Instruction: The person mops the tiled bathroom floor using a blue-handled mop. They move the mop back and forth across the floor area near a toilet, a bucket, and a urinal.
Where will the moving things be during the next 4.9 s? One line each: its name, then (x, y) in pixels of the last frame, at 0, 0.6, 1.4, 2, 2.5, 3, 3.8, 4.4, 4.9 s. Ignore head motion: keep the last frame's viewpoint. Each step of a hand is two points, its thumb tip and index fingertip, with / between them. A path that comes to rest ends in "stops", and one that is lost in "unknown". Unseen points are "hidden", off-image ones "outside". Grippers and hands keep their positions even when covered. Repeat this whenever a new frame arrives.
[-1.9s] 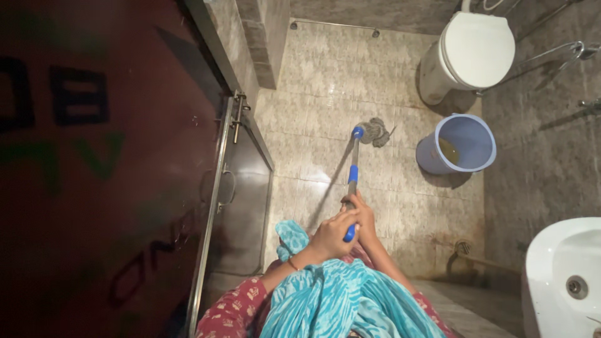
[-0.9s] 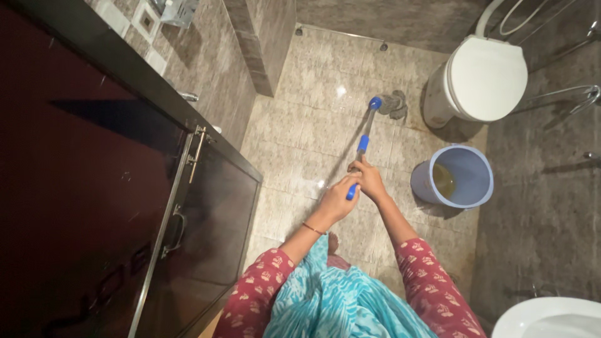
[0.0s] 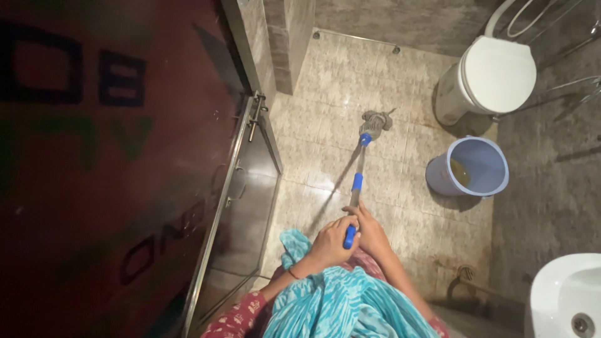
blue-handled string mop: (359, 176) (370, 154) (370, 154) (375, 178) (374, 156) (374, 136) (381, 178) (381, 183) (381, 149)
left hand: (359, 236)/(356, 222) (379, 210)/(375, 198) (368, 221)/(366, 203) (378, 247)/(378, 232) (381, 220)/(378, 210) (376, 192)/(373, 183) (376, 242)/(375, 230) (381, 243)/(379, 233) (382, 202)/(381, 194)
right hand: (348, 227)/(345, 210) (363, 199)/(362, 191) (359, 206)/(359, 196) (365, 228)/(364, 215) (366, 205)/(365, 196) (364, 179)/(364, 171) (365, 227)/(365, 211) (366, 226)/(366, 214) (370, 190)/(370, 181)

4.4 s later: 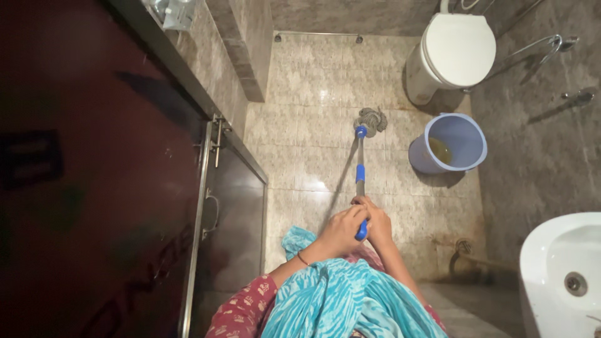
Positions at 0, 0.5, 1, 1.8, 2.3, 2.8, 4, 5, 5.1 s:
blue-handled string mop: (361, 168) (357, 135) (353, 141) (359, 172) (363, 149) (360, 134) (373, 163) (361, 146) (363, 153)
left hand: (370, 226)/(367, 217) (366, 186)/(364, 178) (357, 189)/(353, 180) (380, 228)/(371, 228) (382, 210)/(376, 204) (367, 190)/(365, 182) (382, 223)/(381, 213) (351, 193)/(351, 185) (352, 196)/(351, 189)
right hand: (355, 212)/(353, 201) (354, 177)/(353, 169) (346, 181)/(345, 172) (365, 202)/(354, 201) (366, 181)/(363, 182) (357, 160)/(354, 161) (371, 207)/(369, 195) (343, 182)/(347, 165) (340, 186)/(350, 172)

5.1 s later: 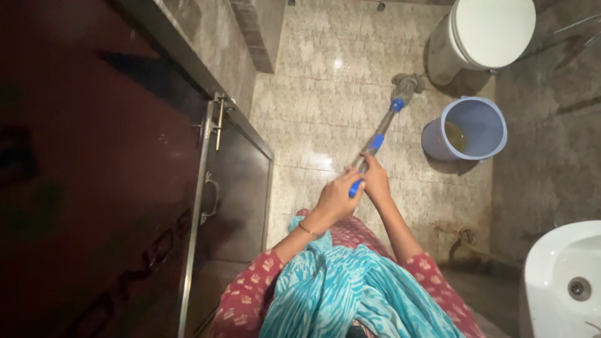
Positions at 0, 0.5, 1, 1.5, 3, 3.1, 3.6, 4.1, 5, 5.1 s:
blue-handled string mop: (380, 136) (383, 148) (367, 128) (330, 119) (341, 104) (342, 98) (347, 122) (353, 154) (350, 124) (349, 119)
left hand: (364, 184)/(363, 176) (384, 204)/(386, 185) (365, 172)/(362, 166) (325, 163)/(322, 161) (353, 166)/(353, 149) (353, 160)/(352, 142) (356, 192)/(353, 173) (363, 223)/(361, 200) (358, 181)/(355, 171) (357, 174)/(354, 166)
right hand: (351, 170)/(363, 155) (375, 171)/(376, 161) (354, 158)/(357, 149) (319, 157)/(318, 148) (341, 148)/(339, 140) (344, 142)/(340, 133) (347, 175)/(344, 164) (351, 202)/(346, 192) (346, 171)/(344, 162) (345, 167)/(343, 158)

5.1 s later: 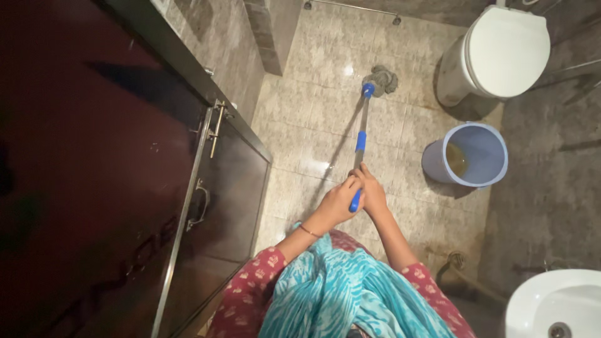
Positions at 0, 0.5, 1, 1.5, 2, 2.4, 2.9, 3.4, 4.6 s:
blue-handled string mop: (362, 137) (364, 152) (366, 183) (368, 192) (372, 166) (378, 153) (379, 177) (378, 214) (385, 169)
left hand: (364, 195)/(361, 186) (364, 213)/(361, 202) (368, 248)/(365, 237) (369, 256)/(366, 244) (372, 227)/(369, 216) (374, 208)/(372, 195) (373, 240)/(371, 226) (375, 288)/(374, 271) (379, 232)/(378, 215)
right hand: (350, 185)/(350, 175) (354, 198)/(352, 187) (355, 230)/(354, 218) (354, 235)/(354, 226) (359, 210)/(358, 201) (364, 192)/(362, 181) (363, 221)/(362, 208) (363, 258)/(363, 245) (368, 213)/(369, 199)

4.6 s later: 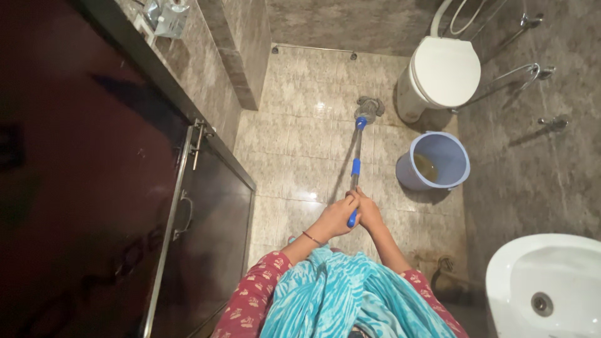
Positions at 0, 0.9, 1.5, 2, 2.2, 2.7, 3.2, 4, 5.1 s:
blue-handled string mop: (357, 162) (359, 203) (363, 169) (363, 173) (363, 183) (363, 206) (364, 186) (354, 156) (297, 164)
left hand: (359, 217)/(356, 202) (367, 263)/(363, 250) (364, 221)/(360, 211) (362, 229)/(359, 217) (359, 245)/(358, 233) (362, 268)/(361, 257) (367, 239)/(367, 229) (346, 201)/(345, 190) (312, 205)/(308, 196)
right hand: (348, 205)/(348, 193) (351, 245)/(351, 233) (353, 209)/(352, 199) (353, 216)/(351, 205) (350, 228)/(349, 217) (350, 254)/(351, 237) (354, 226)/(354, 215) (340, 194)/(340, 183) (293, 192)/(295, 188)

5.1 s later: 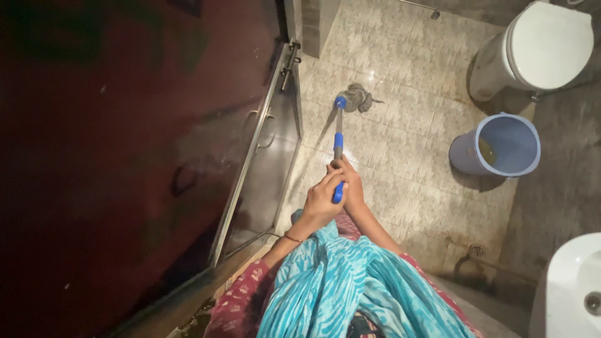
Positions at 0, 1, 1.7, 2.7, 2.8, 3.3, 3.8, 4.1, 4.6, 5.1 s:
blue-handled string mop: (339, 139) (350, 128) (365, 170) (370, 121) (370, 123) (374, 162) (375, 172) (376, 159) (384, 126) (382, 153)
left hand: (347, 186)/(344, 176) (363, 184)/(360, 175) (374, 241)/(373, 232) (378, 177)/(375, 171) (378, 182)/(375, 175) (378, 227)/(377, 218) (384, 231)/(384, 223) (385, 214)/(383, 206) (384, 182)/(383, 171) (381, 219)/(380, 209)
right hand: (328, 168)/(331, 164) (345, 163)/(346, 159) (358, 215)/(358, 203) (366, 161)/(364, 152) (366, 164)/(364, 154) (366, 204)/(364, 193) (367, 211)/(364, 201) (367, 196)/(365, 187) (372, 166)/(371, 159) (371, 196)/(370, 189)

